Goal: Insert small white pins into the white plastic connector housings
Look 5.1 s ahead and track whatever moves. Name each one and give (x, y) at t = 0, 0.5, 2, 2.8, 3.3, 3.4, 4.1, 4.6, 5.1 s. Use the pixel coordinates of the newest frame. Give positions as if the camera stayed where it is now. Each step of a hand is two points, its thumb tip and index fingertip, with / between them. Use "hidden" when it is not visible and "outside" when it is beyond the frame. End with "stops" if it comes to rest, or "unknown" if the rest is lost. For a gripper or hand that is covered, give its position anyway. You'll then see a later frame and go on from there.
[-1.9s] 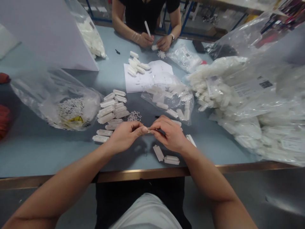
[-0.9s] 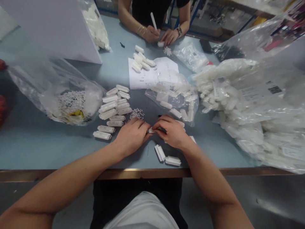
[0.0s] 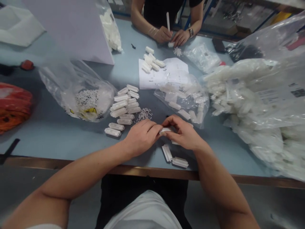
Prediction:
white plastic connector housing: (165, 131) (164, 126) (153, 110) (159, 124) (160, 126) (160, 126) (163, 129) (150, 108) (152, 111)
left hand: (162, 133)/(161, 129) (159, 129)/(158, 125) (149, 114)/(146, 111) (154, 127)/(154, 123) (156, 127)/(155, 124) (156, 128)/(156, 124) (158, 130)/(159, 128) (145, 111)/(143, 107) (147, 113)/(145, 109)
right hand: (163, 132)/(164, 127) (160, 129)/(161, 123) (160, 123)/(158, 123) (163, 125)/(161, 126) (161, 128)/(160, 129) (161, 128)/(160, 129) (160, 131)/(160, 124) (154, 123)/(154, 122) (157, 123)/(154, 125)

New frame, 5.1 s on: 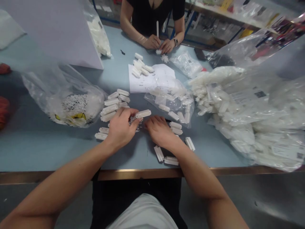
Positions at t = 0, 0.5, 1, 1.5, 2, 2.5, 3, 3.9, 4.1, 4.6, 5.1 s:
white plastic connector housing: (143, 114) (149, 122) (150, 124) (150, 126) (151, 124) (144, 113) (146, 117) (149, 123) (150, 124) (152, 125) (150, 122)
left hand: (139, 116)/(137, 113) (145, 125)/(144, 120) (146, 127)/(145, 122) (146, 127)/(146, 125) (144, 124)/(145, 121) (138, 117)/(137, 113) (140, 120)/(140, 116) (144, 126)/(145, 123) (144, 126)/(145, 123) (144, 126)/(147, 124) (142, 123)/(144, 120)
right hand: (149, 126)/(146, 127) (160, 118)/(157, 118) (154, 122)/(151, 123) (154, 124)/(152, 125) (151, 124)/(152, 117) (142, 127)/(142, 126) (160, 119)/(156, 117) (154, 125)/(153, 125) (154, 125)/(153, 125) (152, 127)/(152, 121) (151, 124)/(153, 116)

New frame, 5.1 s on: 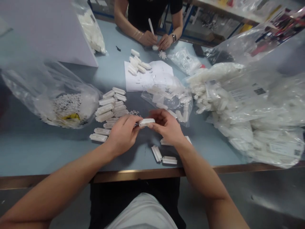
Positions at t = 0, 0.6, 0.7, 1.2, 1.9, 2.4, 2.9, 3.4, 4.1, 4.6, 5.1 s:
white plastic connector housing: (147, 122) (137, 110) (137, 110) (140, 114) (145, 121) (146, 122) (148, 125) (148, 124) (138, 112) (144, 119) (145, 121)
left hand: (138, 123)/(140, 120) (132, 115)/(130, 111) (132, 115)/(130, 111) (134, 118)/(133, 114) (139, 125)/(140, 121) (140, 125)/(141, 123) (140, 126)/(143, 123) (140, 126)/(142, 123) (133, 116)/(131, 111) (138, 123)/(138, 118) (139, 124)/(139, 120)
right hand: (147, 124)/(150, 115) (136, 131)/(137, 131) (136, 132)/(136, 131) (150, 123)/(147, 123) (151, 121)/(148, 123) (152, 121)/(148, 125) (148, 127)/(149, 119) (147, 125)/(149, 119) (136, 132)/(136, 133) (158, 119)/(153, 119) (154, 120)/(149, 122)

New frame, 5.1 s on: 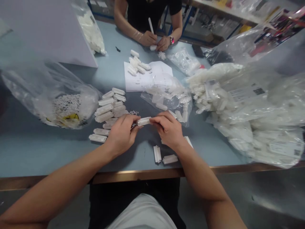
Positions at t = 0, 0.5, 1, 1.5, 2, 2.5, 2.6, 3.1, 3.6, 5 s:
white plastic connector housing: (144, 122) (147, 125) (135, 110) (138, 113) (144, 120) (144, 121) (145, 122) (147, 124) (135, 110) (143, 119)
left hand: (138, 125)/(139, 120) (139, 126)/(143, 124) (130, 114)/(128, 109) (134, 117)/(132, 113) (139, 123)/(138, 119) (137, 125)/(139, 121) (138, 125)/(139, 121) (141, 126)/(141, 123) (131, 115)/(128, 110) (138, 123)/(137, 119)
right hand: (154, 120)/(149, 122) (150, 126)/(150, 122) (137, 129)/(136, 130) (147, 124)/(144, 125) (155, 120)/(150, 121) (154, 120)/(151, 121) (153, 120)/(151, 118) (148, 123)/(148, 120) (142, 123)/(138, 121) (153, 120)/(151, 120)

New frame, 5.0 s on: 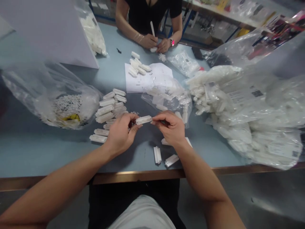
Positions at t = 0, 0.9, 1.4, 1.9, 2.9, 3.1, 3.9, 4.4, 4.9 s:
white plastic connector housing: (144, 120) (145, 121) (147, 123) (136, 111) (140, 115) (141, 117) (144, 121) (144, 122) (146, 123)
left hand: (139, 123)/(137, 120) (138, 125)/(139, 121) (140, 126)/(141, 123) (133, 116)/(129, 112) (136, 119)/(133, 115) (137, 121)/(134, 116) (139, 125)/(138, 121) stops
right hand: (153, 120)/(152, 121) (150, 123)/(151, 125) (148, 126)/(149, 118) (144, 124)/(143, 121) (153, 122)/(148, 121) (158, 117)/(153, 116) (152, 121)/(150, 122) (150, 122)/(152, 122) (148, 125)/(148, 118)

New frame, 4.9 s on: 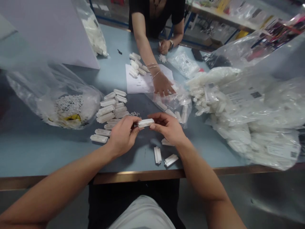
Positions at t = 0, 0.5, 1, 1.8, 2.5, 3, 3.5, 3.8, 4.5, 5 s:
white plastic connector housing: (146, 123) (139, 115) (140, 116) (143, 119) (145, 121) (146, 123) (146, 122) (144, 120) (139, 114) (142, 119)
left hand: (140, 126)/(140, 122) (136, 119)/(133, 115) (136, 120)/(134, 116) (137, 123)/(136, 118) (139, 126)/(138, 121) (139, 126)/(141, 124) (141, 125)/(139, 122) (139, 123)/(137, 119) (134, 118)/(132, 114) (138, 123)/(136, 119)
right hand: (149, 125)/(148, 119) (145, 125)/(145, 125) (153, 122)/(149, 122) (156, 120)/(153, 118) (152, 122)/(148, 125) (149, 124)/(150, 119) (148, 125)/(148, 117) (147, 123)/(148, 116) (144, 124)/(143, 125) (158, 118)/(154, 117)

